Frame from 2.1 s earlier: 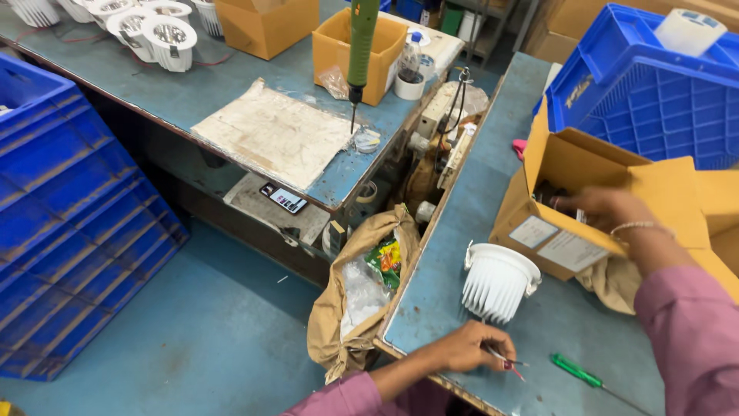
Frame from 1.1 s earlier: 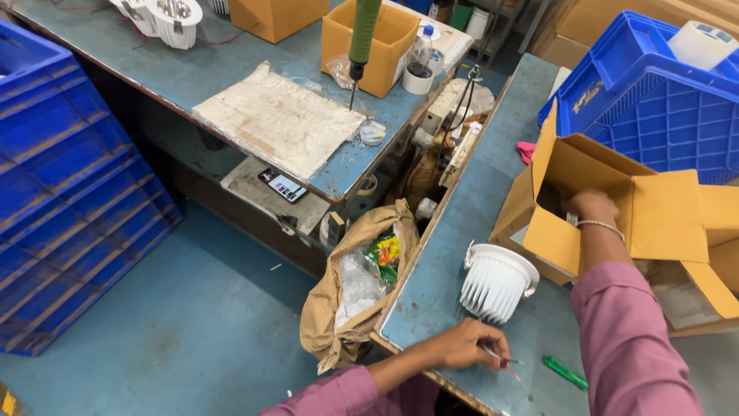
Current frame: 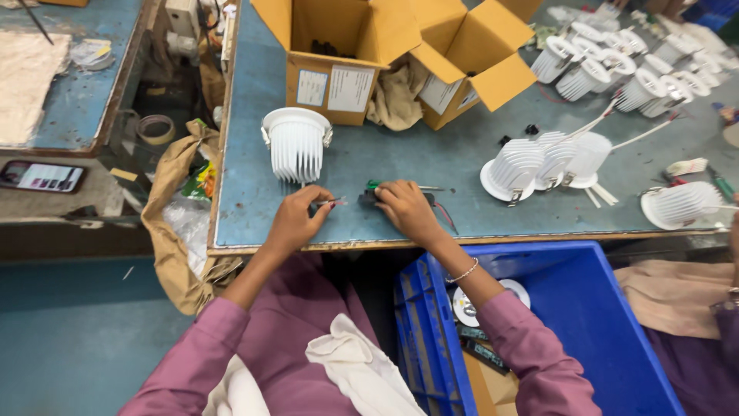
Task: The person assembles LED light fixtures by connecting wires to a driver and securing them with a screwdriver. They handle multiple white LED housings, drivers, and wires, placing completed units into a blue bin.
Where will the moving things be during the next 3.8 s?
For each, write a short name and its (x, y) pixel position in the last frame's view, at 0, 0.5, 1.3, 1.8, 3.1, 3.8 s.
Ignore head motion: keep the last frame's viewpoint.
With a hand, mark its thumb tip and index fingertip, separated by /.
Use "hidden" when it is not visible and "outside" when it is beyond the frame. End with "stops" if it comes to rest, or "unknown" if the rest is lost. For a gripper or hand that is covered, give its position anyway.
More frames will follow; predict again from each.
green-handled screwdriver: (398, 186) (398, 186) (420, 178) (411, 182) stops
left hand: (330, 205)/(329, 199) (342, 199)/(341, 196) (345, 195)/(348, 189) stops
right hand: (378, 207)/(376, 191) (391, 184)/(388, 167) (447, 147)/(439, 176) (436, 155)/(431, 182) (423, 162)/(420, 187) (431, 159)/(428, 187)

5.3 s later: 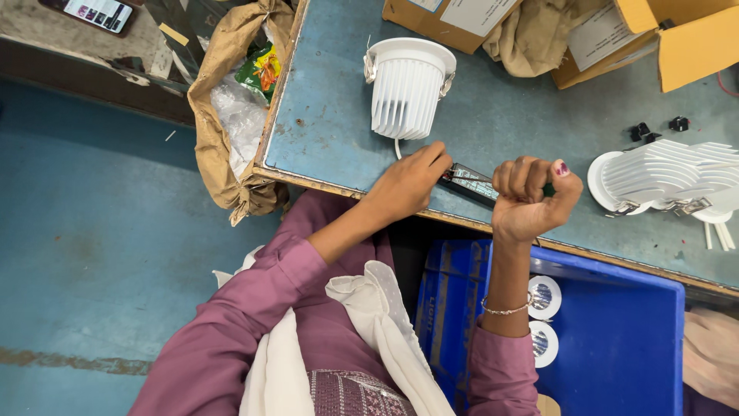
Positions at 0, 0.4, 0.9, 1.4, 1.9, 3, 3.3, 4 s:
green-handled screwdriver: (510, 185) (518, 187) (515, 185) (509, 181) (508, 183) (507, 184) (505, 185) (530, 172)
left hand: (428, 179)/(445, 164) (440, 175)/(443, 167) (441, 173)/(438, 163) (442, 175)/(445, 160) (438, 179)/(442, 171) (435, 166)/(439, 167) (438, 174)/(440, 167) (437, 185)/(442, 174)
right hand: (563, 166)/(542, 200) (576, 171)/(549, 201) (572, 169)/(546, 200) (561, 161)/(539, 195) (563, 163)/(540, 197) (561, 168)/(540, 199) (557, 168)/(535, 199) (527, 160)/(529, 171)

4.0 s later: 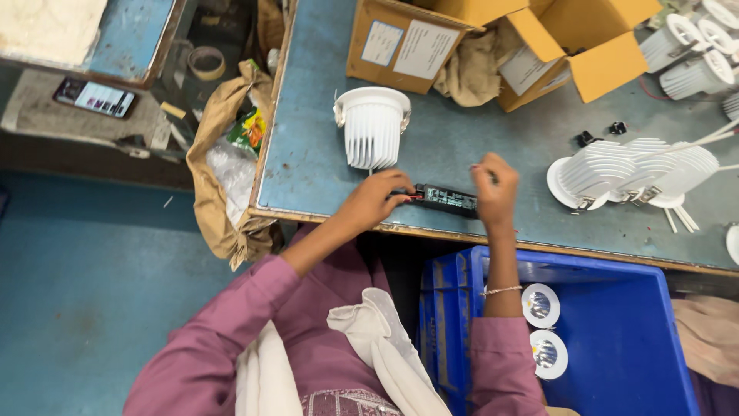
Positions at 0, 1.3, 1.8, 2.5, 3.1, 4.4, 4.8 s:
black plastic end cap: (584, 138) hidden hidden (482, 138) (451, 151) (422, 160) (426, 168)
black plastic end cap: hidden hidden hidden (495, 131) (480, 144) stops
right hand: (478, 167)/(482, 176) (581, 104)/(611, 113) (524, 126)/(534, 124) (479, 135)/(485, 127) (435, 156)/(433, 148) (433, 161)/(429, 152) (438, 171)/(437, 154)

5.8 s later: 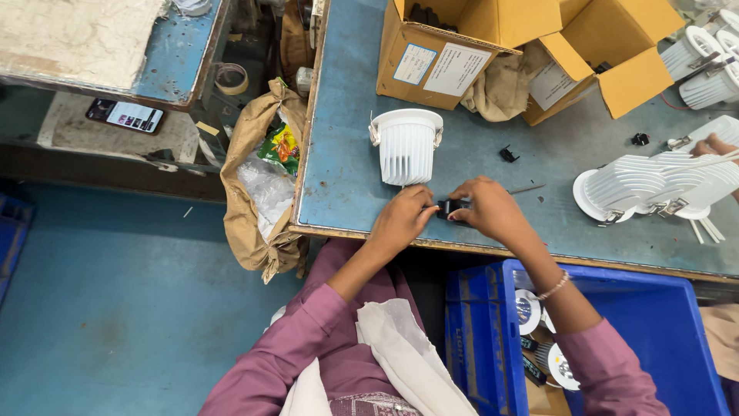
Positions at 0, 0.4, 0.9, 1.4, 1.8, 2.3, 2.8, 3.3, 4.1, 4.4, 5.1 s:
white finned LED housing: (406, 146) (406, 146) (406, 146) (406, 146) (406, 146) (402, 138) (416, 157) (643, 316) outside outside (518, 384)
black LED driver: (471, 211) (483, 215) (449, 230) (469, 237) (481, 242) (508, 261) (527, 272) outside outside outside outside
black plastic end cap: (451, 208) (457, 207) (429, 218) (436, 225) (434, 225) (443, 232) (452, 225) (556, 350) hidden hidden hidden
left hand: (436, 211)/(430, 206) (442, 205)/(437, 198) (441, 231)/(443, 210) (445, 241)/(452, 217) (445, 242)/(450, 214) (406, 128)/(394, 103) (402, 149)/(391, 130) (557, 307)/(559, 264) outside/(618, 407) outside/(640, 402) outside
right hand: (451, 219)/(452, 197) (451, 218)/(456, 196) (442, 238)/(460, 211) (454, 243)/(476, 222) (451, 246)/(473, 225) (452, 251)/(472, 229) (466, 239)/(478, 229) (601, 371)/(551, 343) outside outside (494, 395)/(478, 386)

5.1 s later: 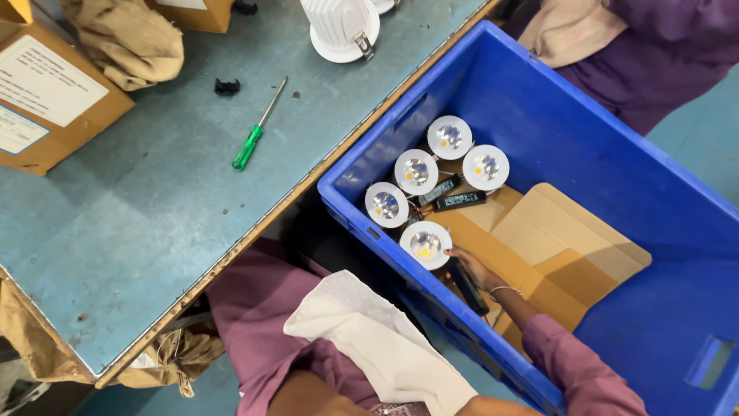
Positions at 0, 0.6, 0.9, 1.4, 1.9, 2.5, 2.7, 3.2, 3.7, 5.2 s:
white finned LED housing: (426, 245) (433, 263) (436, 263) (428, 276) hidden hidden hidden hidden hidden hidden
black LED driver: (466, 285) (473, 297) (481, 295) (475, 322) hidden hidden hidden hidden hidden hidden
white finned LED housing: (341, 23) (341, 23) (341, 23) (341, 23) (342, 11) (249, 101) (160, 209) (65, 270) (90, 235) (88, 220)
left hand: (430, 309)/(438, 287) (411, 263)/(407, 236) (400, 253)/(393, 225) (368, 263)/(360, 223) (217, 356)/(211, 275) (124, 259)/(135, 218) (154, 247)/(172, 217) (5, 310)/(37, 307) (12, 224)/(23, 241) (193, 208)/(194, 202)
right hand: (447, 250)/(437, 252) (445, 271)/(437, 266) (462, 277)/(454, 263) (443, 168)/(448, 159) (318, 13)/outside (253, 102)/(267, 42) (169, 196)/(161, 150) (137, 164)/(119, 154) (203, 179)/(201, 177) (213, 194)/(217, 197)

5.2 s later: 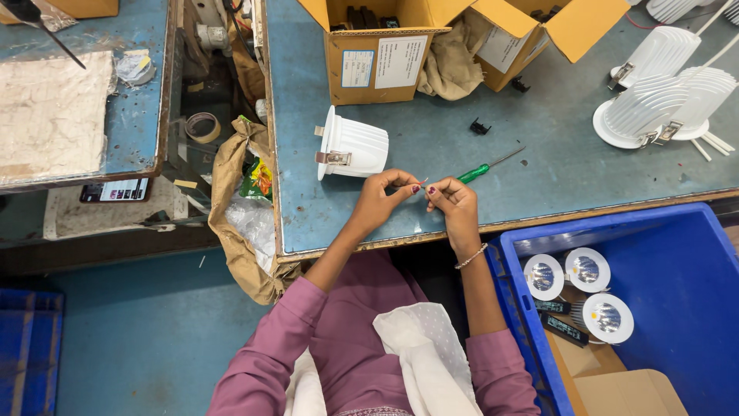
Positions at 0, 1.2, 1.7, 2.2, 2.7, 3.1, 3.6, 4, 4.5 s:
black LED driver: hidden hidden hidden hidden (383, 28) (383, 28) (382, 35) (376, 19) outside
open cardboard box of drivers: (379, 44) (379, 44) (367, 22) (370, 26) (389, 36) (390, 32) (388, 27) (383, 24) (375, 32)
right hand: (430, 189)/(429, 192) (426, 168)/(431, 165) (390, 14)/(392, 32) (370, 28)/(389, 36) (366, 93)/(399, 45) (373, 75)/(388, 61) (370, 68)/(390, 62) (378, 33)/(394, 35) outside

